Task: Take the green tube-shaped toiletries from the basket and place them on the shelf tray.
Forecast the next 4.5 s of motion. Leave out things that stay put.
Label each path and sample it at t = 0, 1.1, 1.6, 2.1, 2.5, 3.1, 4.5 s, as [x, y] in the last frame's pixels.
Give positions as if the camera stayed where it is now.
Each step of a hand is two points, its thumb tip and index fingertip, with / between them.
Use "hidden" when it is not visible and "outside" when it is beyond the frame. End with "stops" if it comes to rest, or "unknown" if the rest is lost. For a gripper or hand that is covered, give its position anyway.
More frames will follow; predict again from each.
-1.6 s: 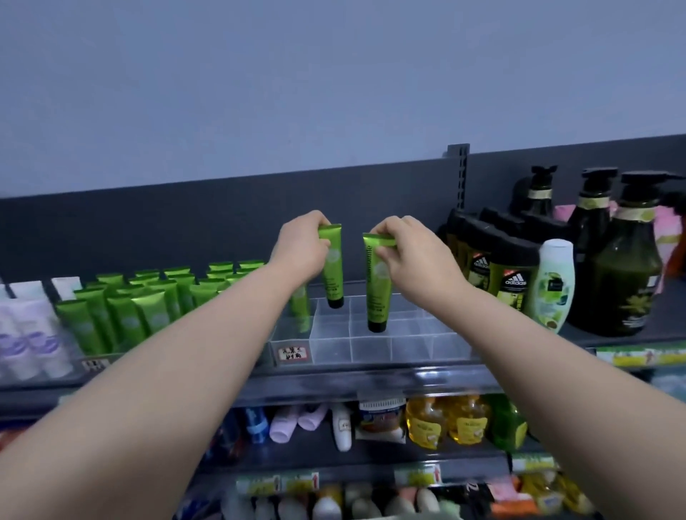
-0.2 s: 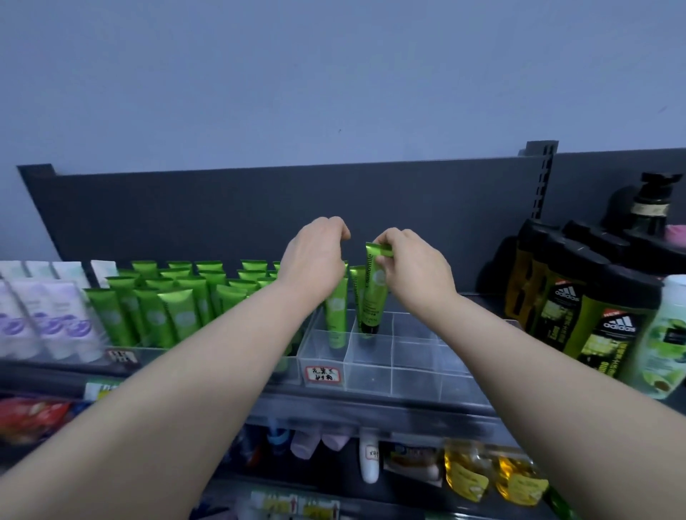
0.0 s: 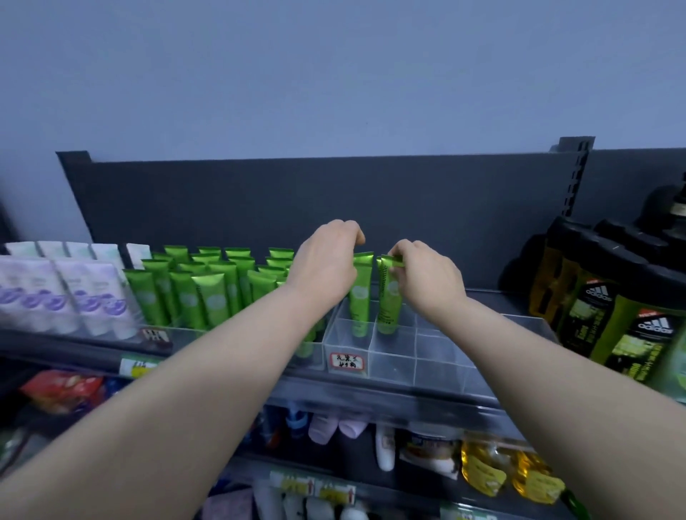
green tube with black cap: [389, 294] [407, 319] stops
left hand: [337, 249]/[357, 232] [347, 441]/[348, 409] outside outside outside outside outside
right hand: [394, 264]/[393, 254] [422, 461]/[419, 421] outside outside outside outside outside

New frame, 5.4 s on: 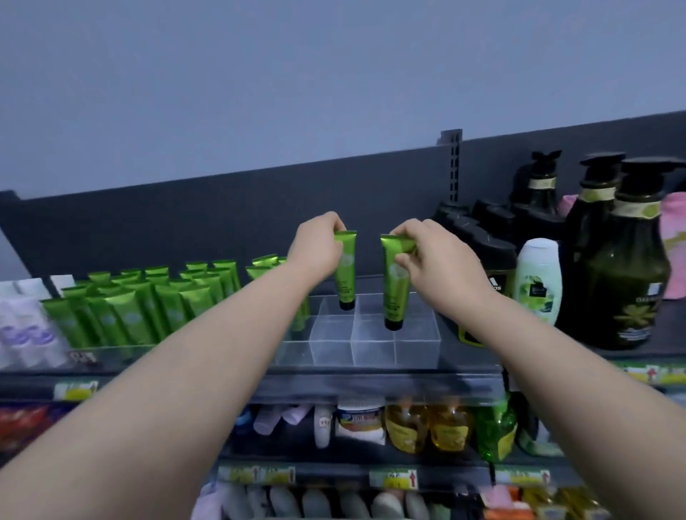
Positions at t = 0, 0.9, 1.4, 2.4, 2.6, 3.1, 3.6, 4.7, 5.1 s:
green tube with black cap: [396, 281] [345, 261] [332, 295] [328, 301] stops
left hand: [331, 241]/[343, 235] [300, 250]/[316, 224] [263, 289]/[285, 263] [279, 508]/[283, 477] outside outside outside outside outside/[314, 500]
right hand: [399, 250]/[393, 233] [350, 235]/[346, 220] [333, 275]/[333, 260] [367, 512]/[368, 468] outside outside outside outside outside

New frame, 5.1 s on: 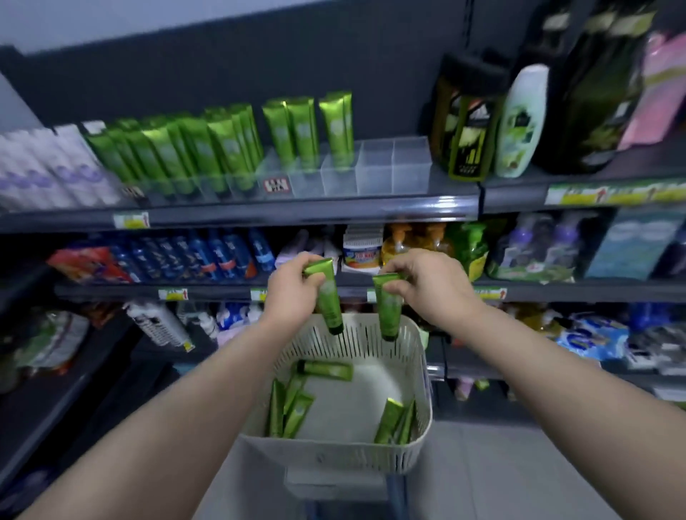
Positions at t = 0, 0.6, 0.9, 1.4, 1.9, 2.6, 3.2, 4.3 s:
green tube with black cap: [327, 296] [340, 129] [375, 60] [384, 99] [366, 86] [366, 86] [366, 86] hidden
green tube with black cap: [388, 307] [412, 162] [413, 101] [411, 106] [398, 101] [375, 134] stops
left hand: [320, 275]/[327, 263] [341, 108]/[351, 93] [370, 48]/[380, 41] [372, 100]/[380, 93] [357, 92]/[369, 75] [310, 119]/[323, 106] [316, 128]/[318, 117] [305, 350]/[304, 347]
right hand: [382, 283]/[378, 271] [412, 120]/[407, 112] [413, 61]/[408, 54] [411, 74]/[410, 70] [400, 67]/[398, 62] [381, 107]/[377, 101] [371, 101]/[377, 79] [374, 347]/[371, 327]

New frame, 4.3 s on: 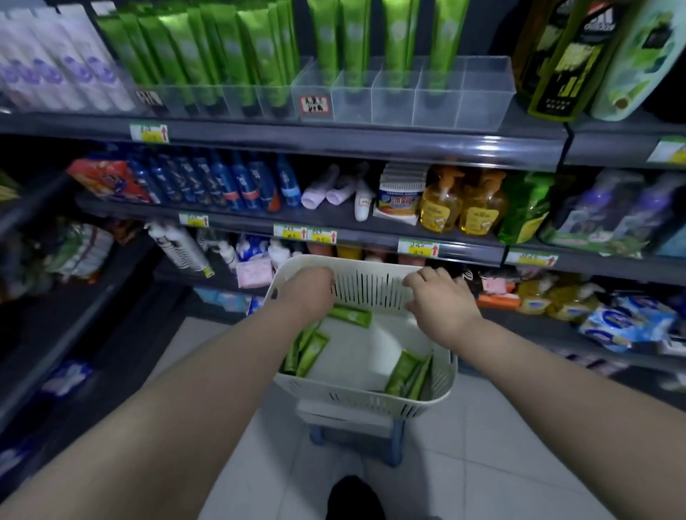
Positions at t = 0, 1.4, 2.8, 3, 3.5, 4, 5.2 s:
green tube with black cap: [292, 357] [294, 358] [369, 289] [393, 247] [483, 24] outside outside
green tube with black cap: hidden [359, 382] [419, 295] [456, 250] [573, 78] outside outside
left hand: [331, 294]/[329, 291] [315, 323]/[316, 328] [379, 268]/[374, 268] [402, 217]/[393, 215] outside outside outside
right hand: [407, 301]/[405, 279] [383, 364]/[382, 362] [422, 263]/[423, 264] [461, 207]/[464, 206] outside outside outside

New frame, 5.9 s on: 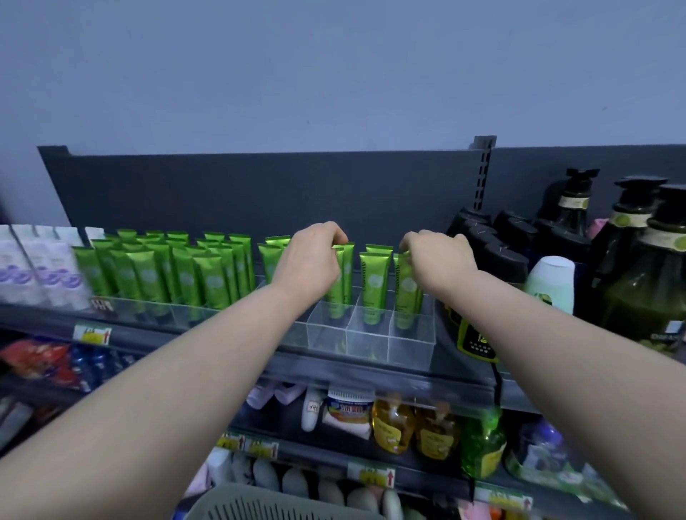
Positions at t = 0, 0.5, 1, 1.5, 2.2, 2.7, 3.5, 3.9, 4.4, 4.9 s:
green tube with black cap: [406, 291] [410, 272] stops
green tube with black cap: outside outside outside outside outside outside outside [304, 510] [328, 271] [365, 299]
green tube with black cap: outside outside outside outside outside outside outside outside [400, 279] [400, 310]
left hand: [324, 248]/[341, 239] [283, 330]/[297, 321] outside outside outside outside outside [297, 454]/[305, 447] [321, 241]/[326, 227] [365, 267]/[370, 253]
right hand: [422, 258]/[408, 245] [366, 334]/[373, 313] outside/[334, 503] outside outside outside outside [372, 473]/[372, 449] [411, 241]/[410, 226] [408, 281]/[412, 266]

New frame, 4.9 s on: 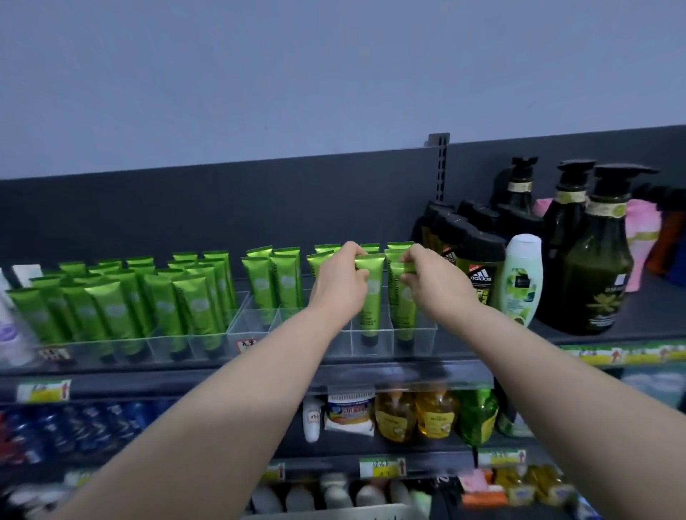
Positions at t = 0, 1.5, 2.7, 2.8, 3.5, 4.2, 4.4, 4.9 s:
green tube with black cap: [370, 297] [379, 327] hidden hidden hidden hidden hidden hidden
green tube with black cap: [403, 302] [424, 323] hidden hidden hidden hidden hidden hidden
left hand: [361, 267]/[364, 253] [299, 461]/[294, 433] outside outside outside outside outside outside
right hand: [404, 274]/[404, 259] [404, 438]/[392, 408] outside outside outside outside outside outside

